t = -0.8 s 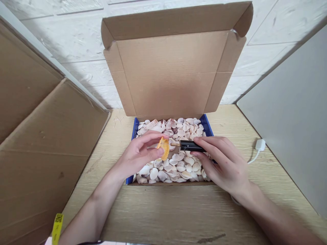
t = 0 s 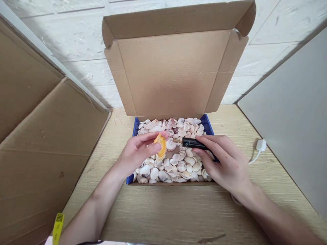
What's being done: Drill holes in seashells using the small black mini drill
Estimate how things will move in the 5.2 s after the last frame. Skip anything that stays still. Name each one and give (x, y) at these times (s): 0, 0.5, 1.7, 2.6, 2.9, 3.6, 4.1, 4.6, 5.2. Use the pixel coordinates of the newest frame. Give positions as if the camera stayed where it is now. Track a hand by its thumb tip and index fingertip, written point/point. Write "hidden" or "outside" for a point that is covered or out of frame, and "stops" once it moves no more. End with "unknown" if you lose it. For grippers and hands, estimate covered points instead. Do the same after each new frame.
small black mini drill: (197, 144) (195, 143) (193, 146) stops
left hand: (162, 144)/(167, 134) (165, 147)/(168, 135) (169, 149)/(173, 137) (168, 148)/(171, 136) (168, 149)/(171, 137) (168, 149)/(172, 139) (168, 150)/(172, 141) (169, 151)/(172, 141) (169, 152)/(174, 142)
right hand: (197, 149)/(196, 139) (195, 149)/(194, 135) (194, 151)/(190, 139) (190, 153)/(188, 141) (190, 153)/(188, 141) (189, 153)/(188, 141) (190, 153)/(189, 140) (190, 153)/(188, 142) (192, 152)/(189, 141)

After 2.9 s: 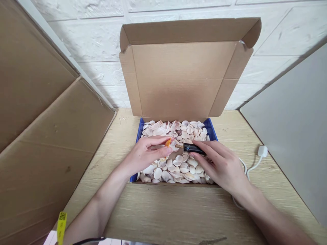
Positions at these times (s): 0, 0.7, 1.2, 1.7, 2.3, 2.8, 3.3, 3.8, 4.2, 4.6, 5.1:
orange scallop seashell: (168, 144) (168, 144) (169, 145) (169, 146) (169, 148) (169, 146) (170, 148) (169, 147) (171, 148) (173, 154) (173, 154)
small black mini drill: (196, 149) (196, 149) (196, 149) (196, 150) (197, 149) (197, 150) (200, 149) (199, 149) (199, 150) (193, 156) (193, 154)
left hand: (174, 149)/(177, 138) (174, 149)/(177, 140) (174, 150)/(177, 142) (175, 151)/(177, 142) (175, 152)/(179, 143) (175, 150)/(178, 142) (175, 151)/(178, 145) (174, 148)/(179, 144) (176, 152)/(180, 145) (179, 162)/(185, 152) (179, 161)/(183, 147)
right hand: (194, 155)/(193, 142) (193, 154)/(193, 143) (195, 154)/(193, 142) (194, 155)/(193, 143) (197, 153)/(194, 143) (196, 155)/(195, 143) (200, 152)/(197, 143) (198, 154)/(197, 144) (196, 155)/(195, 143) (190, 161)/(189, 148) (190, 160)/(186, 144)

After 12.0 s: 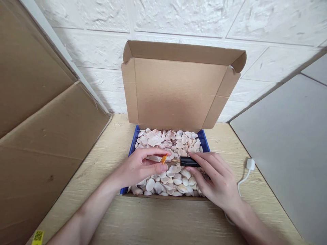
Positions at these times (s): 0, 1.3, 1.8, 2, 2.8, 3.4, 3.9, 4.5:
orange scallop seashell: (164, 159) (165, 162) (166, 164) (168, 167) (167, 166) (165, 161) (165, 161) (162, 157)
small black mini drill: (193, 162) (194, 161) (193, 164) (187, 170) (188, 169) (189, 167) stops
left hand: (169, 166)/(172, 156) (167, 164)/(174, 153) (170, 173)/(176, 160) (173, 179)/(179, 164) (172, 176)/(176, 162) (170, 170)/(173, 157) (169, 168)/(173, 156) (167, 162)/(171, 153)
right hand: (190, 166)/(189, 155) (191, 167)/(191, 155) (190, 169)/(188, 157) (184, 175)/(183, 161) (185, 174)/(183, 161) (187, 172)/(186, 159) stops

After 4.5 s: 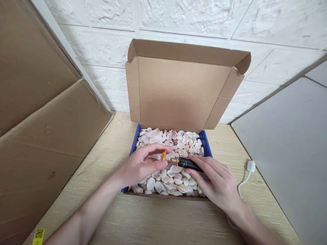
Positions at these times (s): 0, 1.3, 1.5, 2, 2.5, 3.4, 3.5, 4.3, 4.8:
left hand: (169, 161)/(172, 152) (169, 168)/(176, 155) (169, 170)/(176, 155) (170, 167)/(176, 154) (170, 167)/(175, 153) (171, 164)/(175, 150) stops

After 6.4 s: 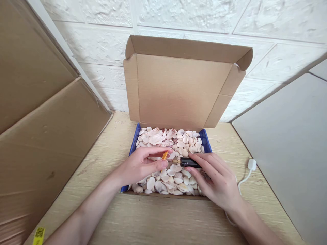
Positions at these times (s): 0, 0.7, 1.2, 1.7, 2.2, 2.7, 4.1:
orange scallop seashell: (165, 156) (164, 162) (163, 166) (163, 167) (169, 167) (167, 162) (164, 153)
small black mini drill: (194, 163) (194, 163) (194, 163) (194, 163) (188, 169) (189, 167) (194, 163)
left hand: (170, 162)/(175, 151) (169, 158)/(176, 154) (167, 153)/(165, 175) (167, 153)/(170, 172) (176, 179)/(180, 160) (171, 169)/(178, 160) (170, 167)/(173, 141)
right hand: (190, 167)/(189, 156) (191, 167)/(190, 156) (190, 168)/(191, 157) (190, 168)/(190, 156) (185, 175)/(185, 161) (187, 172)/(186, 161) (191, 167)/(191, 155)

